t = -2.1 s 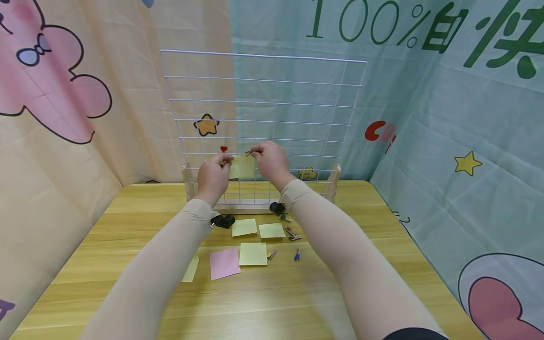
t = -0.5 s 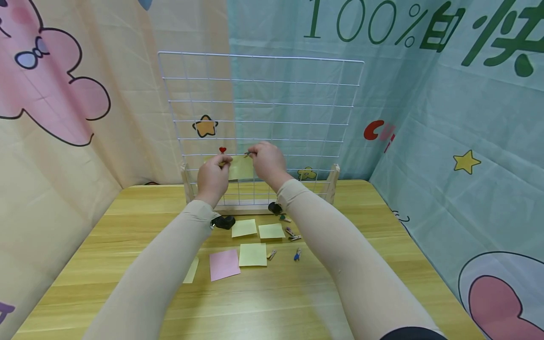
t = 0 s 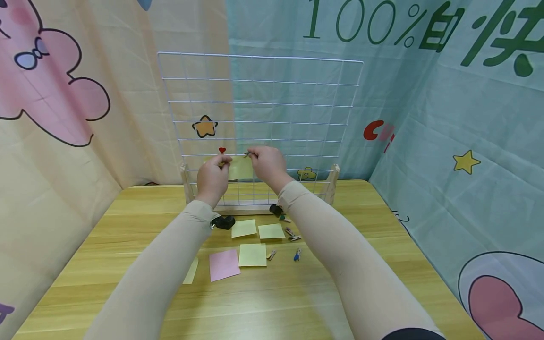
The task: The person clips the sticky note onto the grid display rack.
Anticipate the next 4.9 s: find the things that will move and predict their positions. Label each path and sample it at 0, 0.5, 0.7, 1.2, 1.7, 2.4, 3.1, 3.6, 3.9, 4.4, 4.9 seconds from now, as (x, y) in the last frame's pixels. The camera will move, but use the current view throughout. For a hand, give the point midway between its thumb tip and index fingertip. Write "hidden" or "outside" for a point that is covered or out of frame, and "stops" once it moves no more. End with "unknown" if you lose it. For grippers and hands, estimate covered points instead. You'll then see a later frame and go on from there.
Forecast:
left hand: (227, 161) (228, 161) (227, 161) (227, 161) (227, 161) (227, 161) (227, 161) (228, 163) (228, 165) (226, 170) (225, 181)
right hand: (245, 152) (244, 151) (244, 152) (245, 152) (244, 152) (244, 152) (244, 152) (244, 153) (245, 154) (252, 164) (267, 178)

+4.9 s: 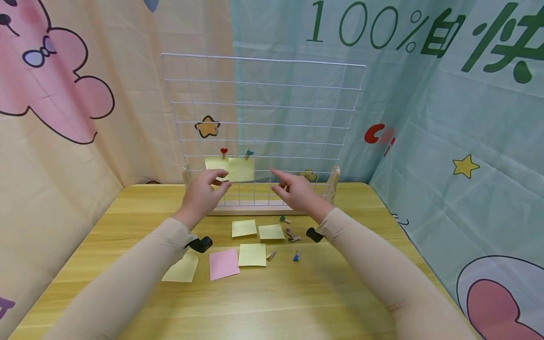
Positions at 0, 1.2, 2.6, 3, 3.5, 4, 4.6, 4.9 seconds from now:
left hand: (227, 180) (233, 214) (235, 229) stops
right hand: (268, 179) (289, 214) (292, 230) (292, 233) (292, 238) stops

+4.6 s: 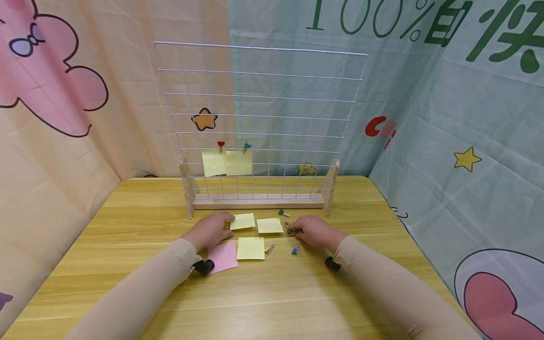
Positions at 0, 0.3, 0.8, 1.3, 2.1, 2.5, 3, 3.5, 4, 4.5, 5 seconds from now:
yellow sticky note: (242, 221) (243, 221) (242, 220) (243, 218) (244, 219) (242, 219) (243, 216) (244, 212) (249, 206) (253, 195) (258, 181)
teal heart clothespin: (292, 232) (292, 233) (294, 235) (295, 231) (297, 228) (297, 225) (295, 222) (293, 217) (293, 203) (290, 189) (286, 176)
left hand: (232, 228) (232, 227) (232, 224) (236, 221) (235, 216) (232, 214) (233, 210) (236, 205) (240, 199) (244, 189) (249, 175)
right hand: (290, 233) (290, 234) (291, 235) (293, 233) (293, 231) (293, 226) (292, 224) (291, 220) (292, 204) (289, 188) (286, 177)

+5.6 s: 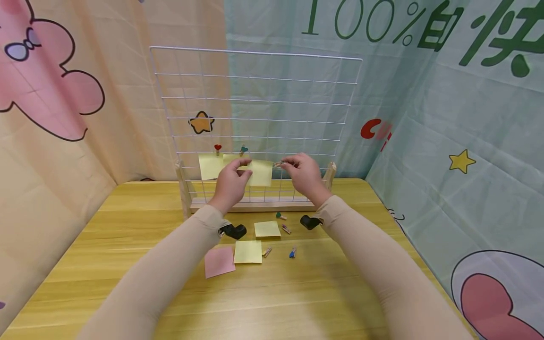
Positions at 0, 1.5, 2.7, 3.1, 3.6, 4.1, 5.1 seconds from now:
teal heart clothespin: (278, 164) (271, 154) stops
right hand: (279, 163) (270, 152) stops

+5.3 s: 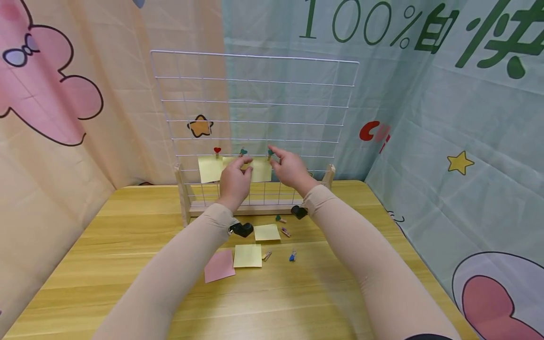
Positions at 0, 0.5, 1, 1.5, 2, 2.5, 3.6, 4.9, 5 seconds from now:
left hand: (251, 163) (251, 164) (242, 172) (227, 189) (216, 210) (199, 229) (184, 253) (178, 261) (178, 262)
right hand: (266, 153) (267, 153) (274, 166) (285, 185) (285, 206) (285, 220) (288, 241) (292, 254) (291, 255)

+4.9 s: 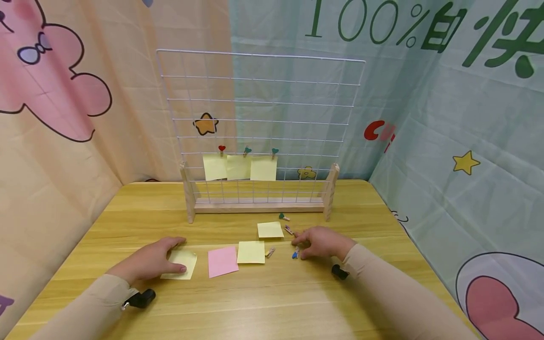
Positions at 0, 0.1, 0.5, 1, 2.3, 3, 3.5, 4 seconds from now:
yellow sticky note: (180, 264) (180, 264) (180, 264) (180, 264) (184, 265) (184, 267) (185, 265) (195, 255)
blue heart clothespin: (295, 254) (295, 254) (295, 254) (295, 254) (296, 254) (296, 250) (299, 242) (304, 234)
left hand: (183, 256) (183, 257) (180, 261) (176, 266) (177, 266) (176, 260) (174, 254) (180, 244)
right hand: (294, 252) (294, 253) (294, 254) (294, 254) (295, 258) (294, 255) (296, 246) (296, 239)

